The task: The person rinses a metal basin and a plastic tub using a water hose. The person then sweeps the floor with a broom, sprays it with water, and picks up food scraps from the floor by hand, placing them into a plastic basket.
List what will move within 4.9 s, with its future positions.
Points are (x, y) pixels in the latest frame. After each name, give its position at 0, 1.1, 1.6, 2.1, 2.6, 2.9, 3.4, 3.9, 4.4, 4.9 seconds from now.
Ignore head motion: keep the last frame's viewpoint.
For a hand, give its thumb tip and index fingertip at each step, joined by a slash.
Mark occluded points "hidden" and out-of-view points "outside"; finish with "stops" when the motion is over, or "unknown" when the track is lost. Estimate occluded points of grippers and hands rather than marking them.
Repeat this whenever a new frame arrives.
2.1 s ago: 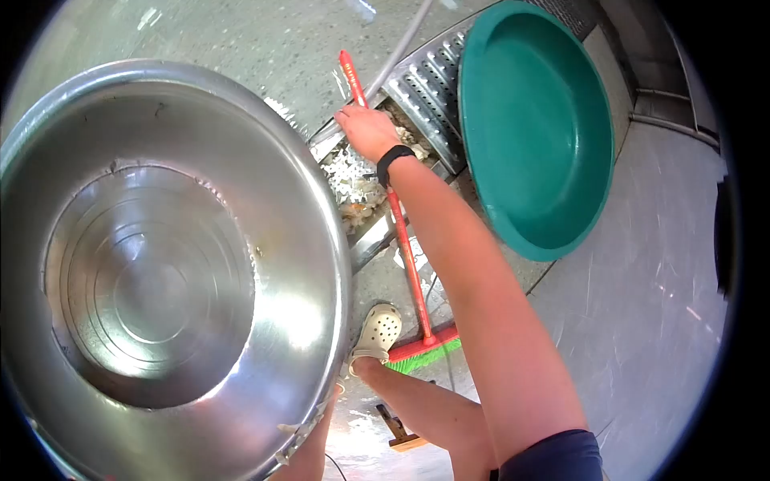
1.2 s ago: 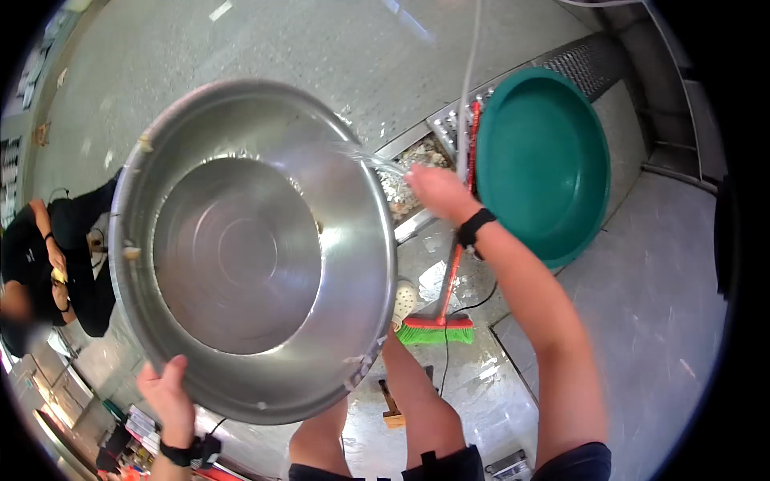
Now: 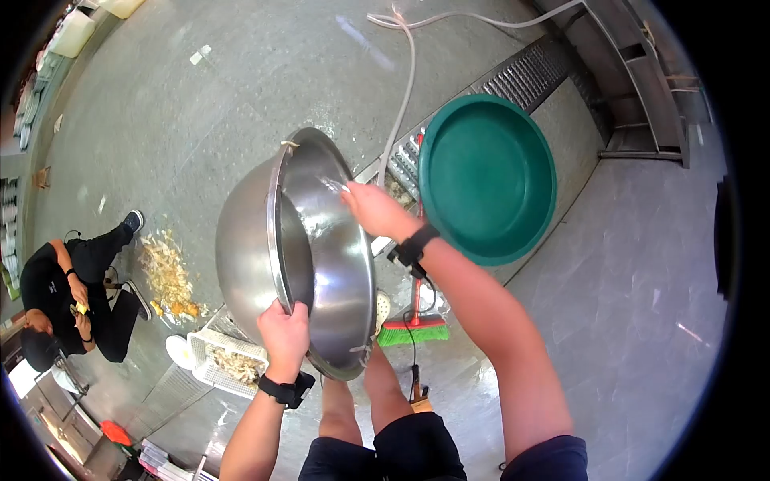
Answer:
large metal basin: (297, 253) (292, 272) (298, 271) (312, 269) (308, 279) (309, 280) (303, 281) (310, 286) stops
translucent water hose: (407, 90) (575, 132) (575, 164) (514, 136) (552, 143) (639, 133) (500, 135) (556, 194) (561, 162) (563, 158)
left hand: (296, 305)/(296, 309) (292, 307)/(290, 312) (294, 305)/(290, 310) (290, 306)/(285, 314) (286, 317)/(282, 325) (286, 312)/(281, 319) (285, 313)/(280, 321) (283, 323)/(280, 331) (283, 325)/(280, 332) (282, 334)/(280, 339)
right hand: (344, 195)/(352, 198) (651, 294)/(643, 302) (670, 210)/(667, 209) (532, 342)/(533, 343) (649, 306)/(647, 308) unknown

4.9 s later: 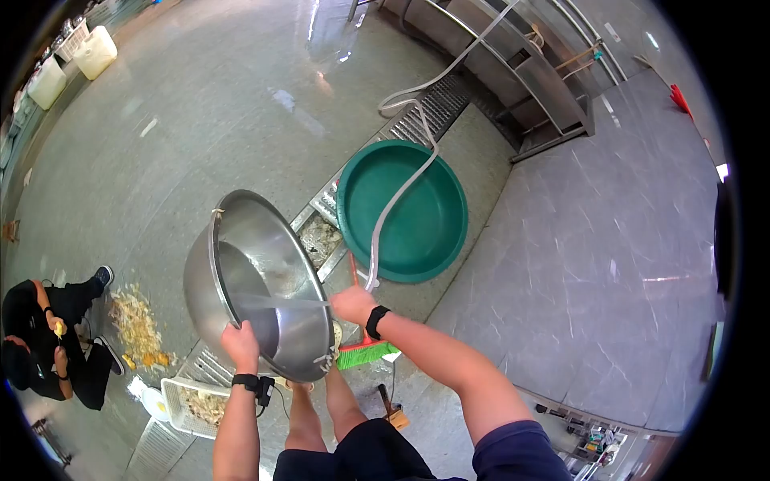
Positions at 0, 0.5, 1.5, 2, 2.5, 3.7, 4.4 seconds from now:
large metal basin: (259, 285) (257, 281) (262, 273) (265, 268) (256, 266) (271, 296) (281, 286)
translucent water hose: (432, 156) (426, 157) (404, 165) (405, 162) (400, 169) (336, 270) (359, 275)
left hand: (244, 324)/(243, 331) (245, 320)/(244, 326) (248, 312)/(249, 319) (252, 301)/(252, 310) (251, 296)/(251, 309) (224, 342)/(225, 342) (238, 315)/(235, 316)
right hand: (340, 307)/(342, 307) (346, 288)/(347, 289) (295, 244)/(295, 243) (275, 231)/(276, 236) (283, 266)/(285, 268) (303, 323)/(297, 323) (332, 348)/(333, 348)

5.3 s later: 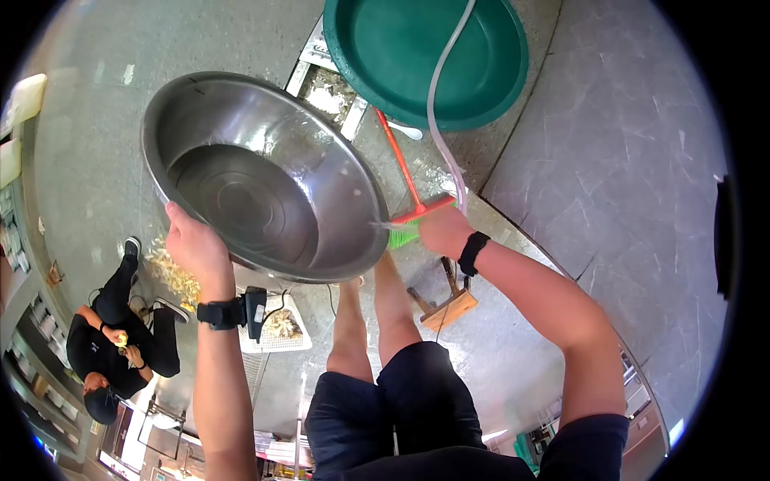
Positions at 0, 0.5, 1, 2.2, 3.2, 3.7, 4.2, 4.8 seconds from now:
large metal basin: (262, 180) (268, 186) (268, 177) (269, 175) (279, 143) stops
translucent water hose: (432, 96) (426, 114) (417, 81) (475, 63) (457, 65) (460, 66) (458, 64) (453, 67)
left hand: (168, 202)/(197, 203) (173, 214)/(199, 214) (172, 212)/(199, 213) (180, 199)/(202, 217) (183, 115)/(197, 149) stops
right hand: (432, 232)/(435, 235) (392, 237)/(391, 236) (380, 237)/(381, 241) (327, 150)/(324, 154) (349, 226)/(347, 228) (322, 238)/(324, 242) (338, 211)/(336, 215) (353, 202)/(349, 206)

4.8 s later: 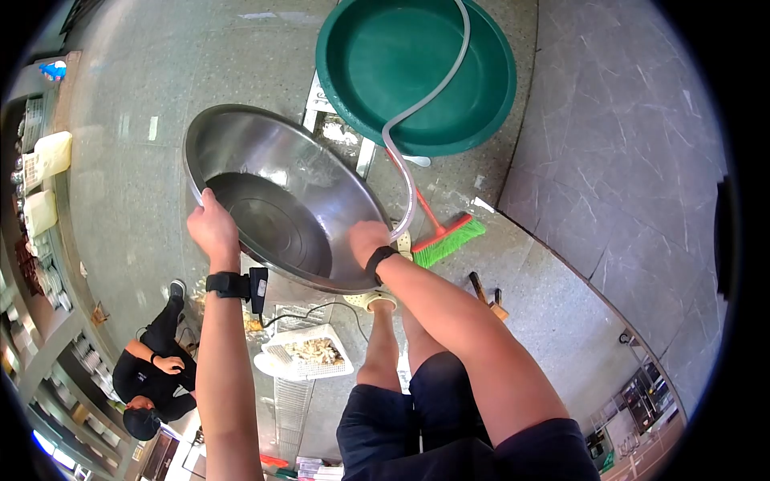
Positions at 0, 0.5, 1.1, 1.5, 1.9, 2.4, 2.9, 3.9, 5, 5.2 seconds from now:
right hand: (362, 238)/(360, 241) (376, 229)/(376, 232) (337, 242)/(336, 245) (333, 246)/(332, 250) (332, 246)/(333, 251) (340, 244)/(339, 248) (362, 220)/(361, 223) (310, 244)/(312, 247) (359, 246)/(361, 247) (362, 214)/(365, 217)

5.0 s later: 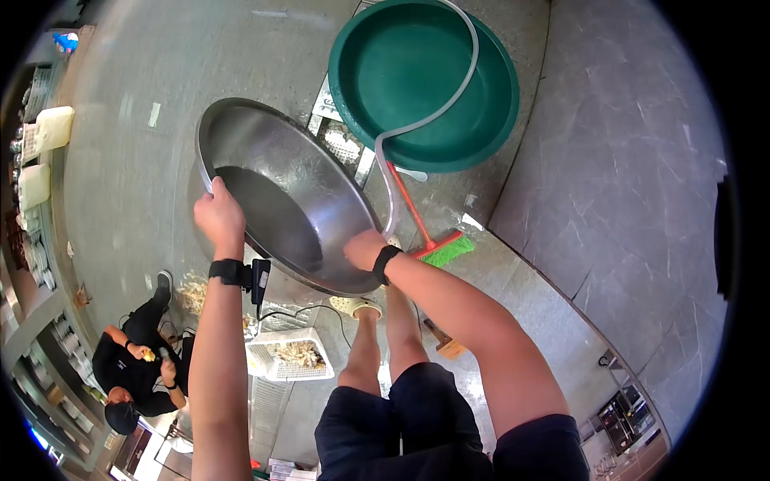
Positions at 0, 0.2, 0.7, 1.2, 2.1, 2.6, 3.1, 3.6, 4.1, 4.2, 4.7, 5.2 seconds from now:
large metal basin: (289, 198) (287, 198) (286, 200) (288, 199) (289, 202) (296, 211) (324, 180) (357, 191) (324, 199) (316, 200) (309, 188) (357, 206)
translucent water hose: (442, 111) (440, 113) (441, 112) (444, 111) (457, 102) (457, 112) (455, 124) (471, 136) (460, 123) (453, 126) (443, 127) (443, 149)
left hand: (218, 176)/(227, 203) (217, 175)/(225, 201) (217, 175)/(225, 202) (217, 176)/(224, 202) (215, 188)/(224, 215) (219, 182)/(225, 205) (320, 107)/(305, 124) (344, 144)/(321, 163) (308, 204)/(294, 230) (302, 205)/(287, 231) (348, 181)/(332, 200) (354, 178)/(335, 193)
right hand: (356, 252)/(357, 253) (362, 222)/(364, 225) (354, 237)/(353, 240) (385, 245)/(385, 249) (456, 248)/(453, 249) (438, 267)/(439, 267) (436, 267)/(437, 263) (457, 254)/(457, 253) (427, 245)/(424, 247) (419, 241)/(417, 244) (408, 241)/(407, 243) (416, 242)/(413, 244)

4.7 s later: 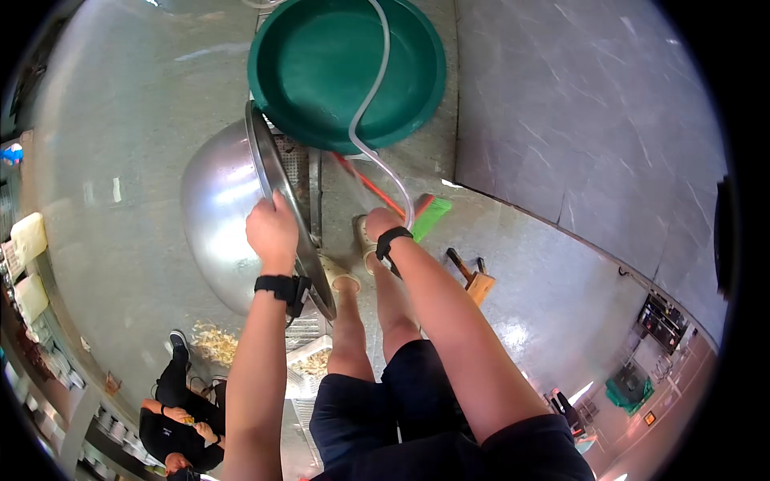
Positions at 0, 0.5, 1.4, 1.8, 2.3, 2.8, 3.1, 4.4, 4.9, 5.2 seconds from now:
large metal basin: (247, 210) (298, 209) (309, 219) (311, 216) (310, 212) (302, 212) (246, 234) (166, 171) (166, 95) (166, 95)
translucent water hose: (366, 103) (372, 124) (376, 141) (367, 143) (346, 136) (353, 125) (373, 105) (371, 70) (369, 102) (357, 111)
left hand: (278, 190)/(273, 213) (284, 185)/(274, 205) (276, 191)/(266, 220) (282, 186)/(270, 214) (279, 187)/(270, 219) (258, 211)/(248, 239) (160, 265)/(160, 285) (197, 252)/(207, 244) (225, 123)/(228, 126) (280, 108)/(278, 111)
right hand: (371, 223)/(372, 225) (377, 222)/(377, 225) (406, 219)/(406, 220) (450, 237)/(451, 233) (423, 247)/(422, 248) (406, 245)/(406, 247) (425, 244)/(423, 241) (418, 246)/(422, 250) (417, 235)/(419, 238) (424, 222)/(426, 223)

